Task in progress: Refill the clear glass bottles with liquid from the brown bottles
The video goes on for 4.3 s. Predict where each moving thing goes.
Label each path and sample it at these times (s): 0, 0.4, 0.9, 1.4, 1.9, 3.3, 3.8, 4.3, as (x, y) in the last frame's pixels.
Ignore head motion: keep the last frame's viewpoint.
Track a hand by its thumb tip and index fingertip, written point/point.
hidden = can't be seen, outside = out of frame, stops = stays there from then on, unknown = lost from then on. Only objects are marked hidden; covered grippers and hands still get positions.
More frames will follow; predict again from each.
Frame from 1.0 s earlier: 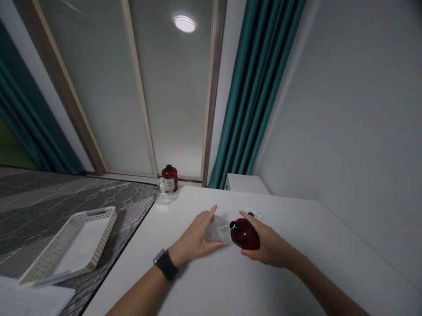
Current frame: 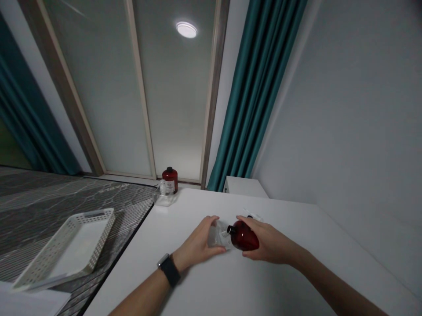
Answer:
left hand: (223, 251)/(221, 219) (224, 250)/(219, 221) (224, 252)/(219, 227) stops

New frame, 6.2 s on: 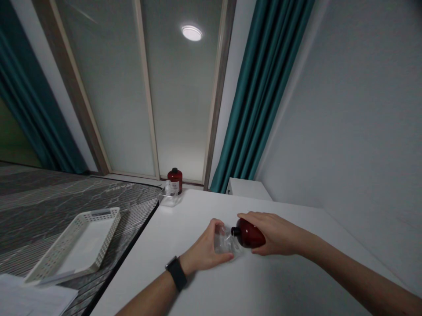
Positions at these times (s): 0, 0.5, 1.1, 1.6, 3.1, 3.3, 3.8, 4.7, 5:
left hand: (231, 257)/(225, 230) (232, 257)/(225, 231) (232, 256)/(226, 230) (231, 257)/(225, 230) (234, 258)/(234, 233) stops

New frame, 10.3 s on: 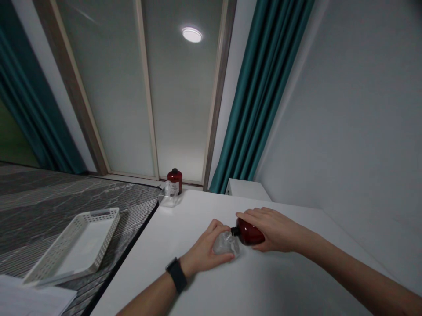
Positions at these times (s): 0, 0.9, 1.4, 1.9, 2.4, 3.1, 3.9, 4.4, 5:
left hand: (234, 258)/(233, 233) (234, 257)/(233, 233) (234, 257)/(233, 233) (234, 258)/(233, 233) (234, 257)/(233, 232) (230, 251)/(227, 230) (227, 256)/(231, 230) (228, 256)/(233, 230) (227, 273)/(230, 235)
right hand: (254, 245)/(236, 219) (253, 244)/(235, 218) (253, 244)/(235, 219) (252, 243)/(235, 218) (253, 244)/(235, 218) (251, 246)/(238, 214) (247, 252)/(239, 218) (248, 252)/(240, 219) (249, 255)/(241, 219)

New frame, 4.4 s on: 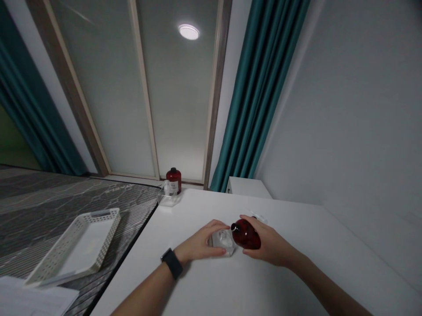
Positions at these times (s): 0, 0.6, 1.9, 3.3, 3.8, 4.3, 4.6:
left hand: (226, 256)/(232, 230) (226, 272)/(229, 235) (234, 256)/(233, 229) stops

